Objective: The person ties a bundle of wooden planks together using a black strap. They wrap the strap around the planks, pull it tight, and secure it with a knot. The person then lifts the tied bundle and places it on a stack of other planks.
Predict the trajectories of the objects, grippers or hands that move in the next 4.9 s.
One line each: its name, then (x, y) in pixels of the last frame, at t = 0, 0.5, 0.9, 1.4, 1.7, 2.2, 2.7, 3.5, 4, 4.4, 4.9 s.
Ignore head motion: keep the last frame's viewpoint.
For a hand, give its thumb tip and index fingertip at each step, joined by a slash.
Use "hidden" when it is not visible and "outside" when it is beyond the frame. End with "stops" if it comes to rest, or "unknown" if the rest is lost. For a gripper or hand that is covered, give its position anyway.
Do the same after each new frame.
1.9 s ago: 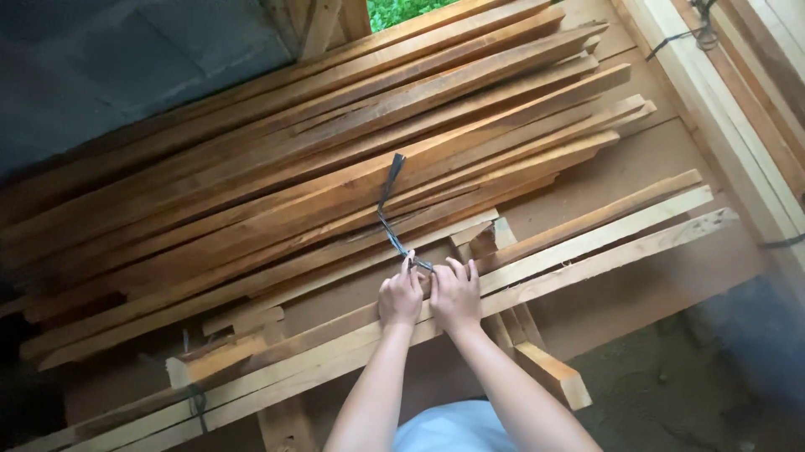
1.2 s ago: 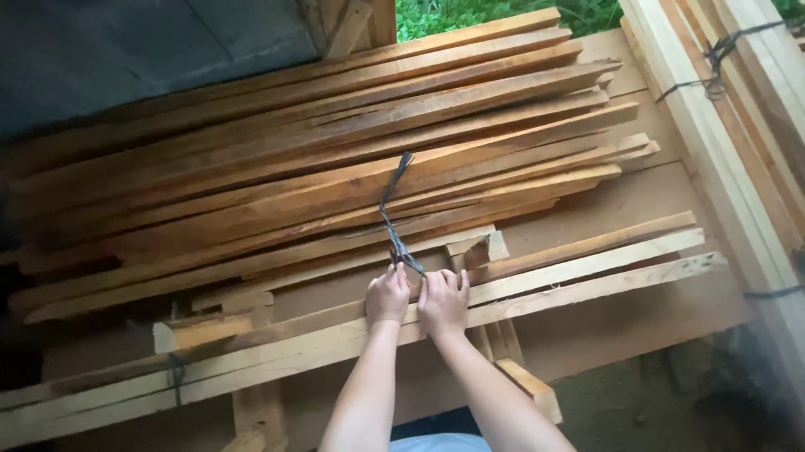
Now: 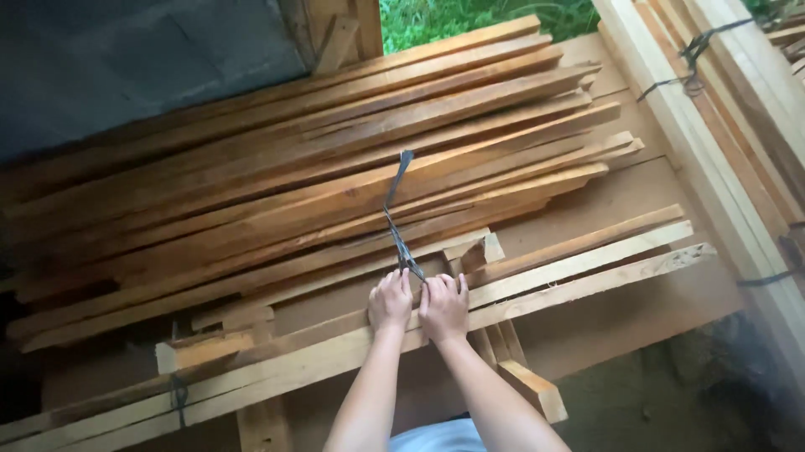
black strap: (400, 245) (409, 244) (425, 252) (439, 271) (429, 295) (417, 253) (410, 256) (410, 260) stops
left hand: (407, 271)/(403, 283) (409, 262)/(413, 277) (413, 268)/(417, 280) (414, 261)/(423, 276) (406, 256)/(415, 273) (412, 276)/(417, 289) (409, 275)/(411, 280) (397, 266)/(393, 264) (415, 266)/(415, 280) (423, 279)/(420, 277) (423, 279)/(422, 275)
right hand: (424, 285)/(424, 284) (425, 287)/(423, 284) (435, 291)/(435, 289) (454, 323)/(443, 332) (443, 337)/(434, 334) (427, 276)/(419, 277) (421, 275)/(415, 269) (412, 276)/(415, 289) (421, 271)/(421, 285) stops

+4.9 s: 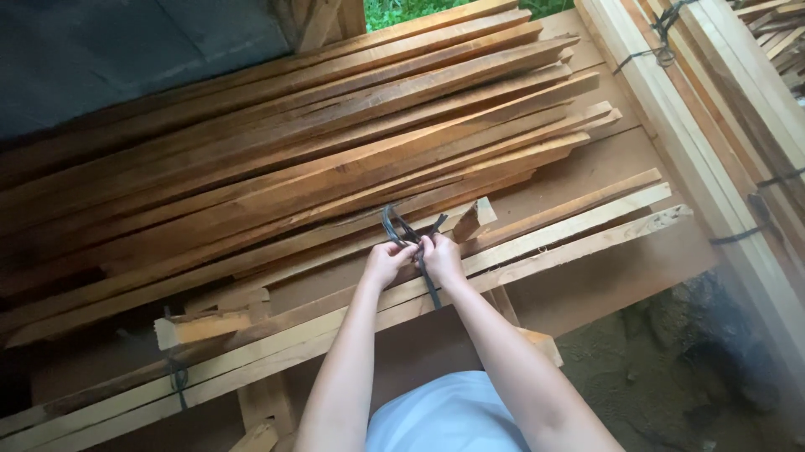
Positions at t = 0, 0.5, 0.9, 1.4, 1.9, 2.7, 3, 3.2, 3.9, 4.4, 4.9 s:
left hand: (418, 251)/(416, 248) (415, 257)/(412, 250) (416, 254)/(414, 249) (414, 252)/(412, 248) (415, 242)/(413, 249) (417, 266)/(412, 273) (413, 249)/(414, 264) (406, 246)/(406, 261) (412, 245)/(407, 263) (408, 256)/(414, 265) (411, 254)/(417, 265)
right hand: (418, 239)/(419, 251) (420, 261)/(413, 250) (418, 272)/(416, 272) (419, 274)/(416, 270) (414, 263)/(412, 261) (415, 277)/(421, 279) (413, 275)/(419, 277) (418, 271)/(422, 275) (419, 264)/(413, 276) (410, 284)/(413, 284) (411, 266)/(412, 278)

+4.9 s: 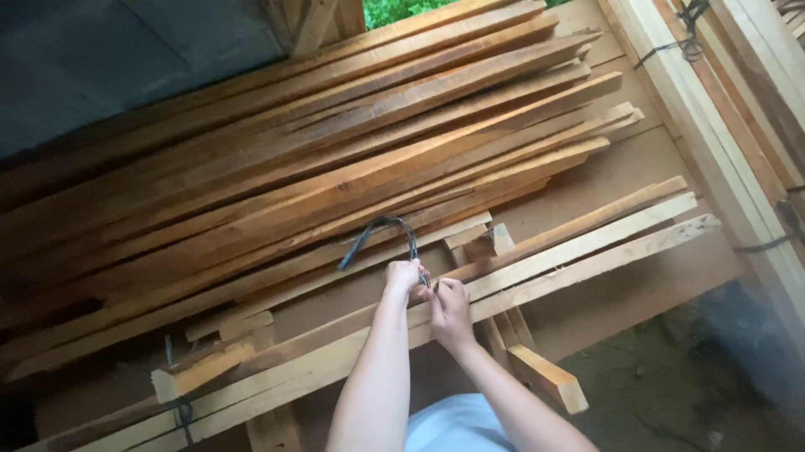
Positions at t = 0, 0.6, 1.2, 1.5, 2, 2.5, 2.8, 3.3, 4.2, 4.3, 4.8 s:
right hand: (424, 289)/(424, 300) (425, 296)/(427, 301) (427, 295)/(428, 297) (426, 294)/(429, 296) (428, 293)/(431, 296) (429, 292)/(433, 298) (432, 295)/(433, 300) (429, 307)/(427, 310) (427, 303)/(429, 311) (422, 293)/(427, 302) (418, 272)/(425, 289)

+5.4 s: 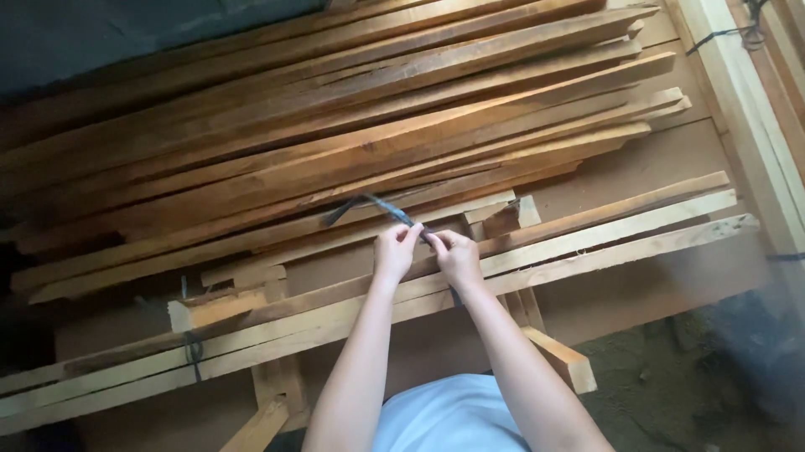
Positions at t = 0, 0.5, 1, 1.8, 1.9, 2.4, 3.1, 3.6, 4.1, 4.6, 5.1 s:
black strap: (407, 221) (437, 223) (445, 223) (443, 242) (437, 243) (436, 249) (433, 250) (435, 248) (433, 250) (431, 254) (428, 240)
left hand: (421, 226)/(419, 240) (427, 252)/(437, 245) (438, 251)/(440, 240) (436, 248)/(436, 243) (434, 246)/(434, 241) (434, 247)/(435, 243) (424, 239)/(420, 238) (424, 222)/(419, 222) (420, 217)/(412, 217) (418, 214)/(419, 219) (428, 242)/(422, 243)
right hand: (427, 239)/(426, 240) (434, 242)/(429, 241) (437, 239)/(434, 245) (439, 252)/(439, 256) (438, 251)/(437, 257) (447, 251)/(449, 253) (450, 271)/(455, 266) (447, 262)/(443, 271) (436, 276)/(437, 283) (440, 282)/(436, 283) (428, 237)/(428, 234)

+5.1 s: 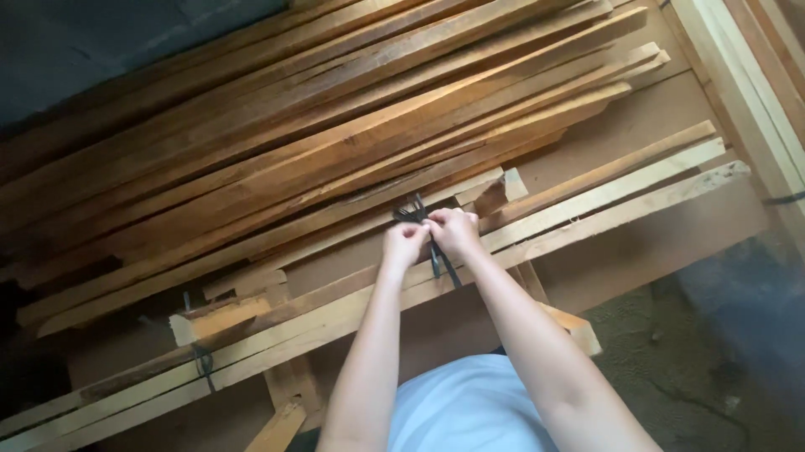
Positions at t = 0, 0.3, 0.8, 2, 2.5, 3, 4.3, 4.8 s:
black strap: (428, 226) (426, 222) (427, 226) (465, 272) stops
bundle of long wooden planks: (377, 290) (377, 290) (377, 290) (381, 291) (379, 295) (376, 297) (393, 308) (405, 325)
left hand: (428, 229)/(423, 230) (439, 237)/(437, 237) (431, 237)/(433, 236) (392, 265)/(379, 262) (393, 268)/(380, 265) (392, 270)/(380, 265) (351, 316)/(330, 298) (365, 358)/(348, 336)
right hand: (427, 224)/(427, 220) (428, 218)/(430, 220) (428, 205)/(431, 209) (434, 249)/(437, 230) (436, 252)/(439, 234) (440, 254)/(439, 237) (404, 296)/(406, 268) (436, 336)/(425, 309)

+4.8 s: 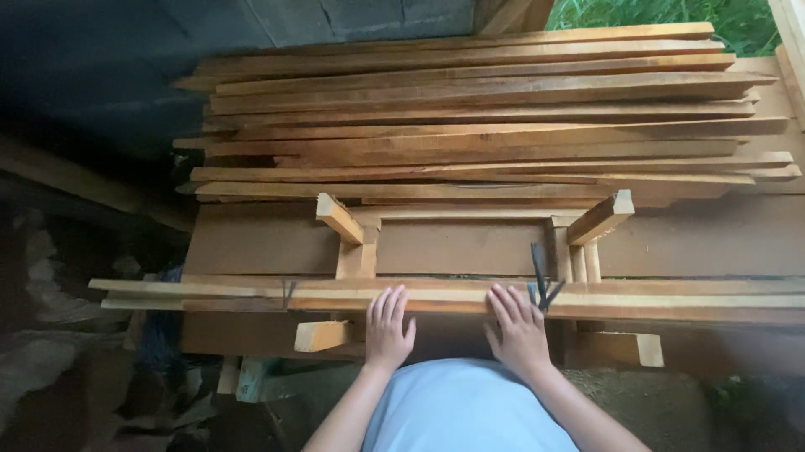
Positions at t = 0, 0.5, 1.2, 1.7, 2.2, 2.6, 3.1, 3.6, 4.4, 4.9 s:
bundle of long wooden planks: (465, 299) (458, 297) (456, 295) (453, 297) (455, 294) (442, 299) (426, 293) (411, 284) (406, 285) (426, 287)
left hand: (414, 321)/(408, 293) (431, 304)/(414, 275) (415, 313)/(416, 280) (419, 320)/(418, 280) (418, 316)/(420, 276) (364, 320)/(375, 325) (286, 351)/(299, 349) (241, 306)/(268, 289) (229, 292)/(268, 287) (340, 359)/(347, 352)
right hand: (487, 325)/(488, 293) (475, 297)/(481, 274) (481, 317)/(489, 289) (478, 319)/(487, 289) (474, 315)/(485, 283) (400, 285)/(417, 275) (310, 287)/(330, 272) (272, 286)/(291, 279) (271, 280)/(288, 278) (357, 278)/(365, 274)

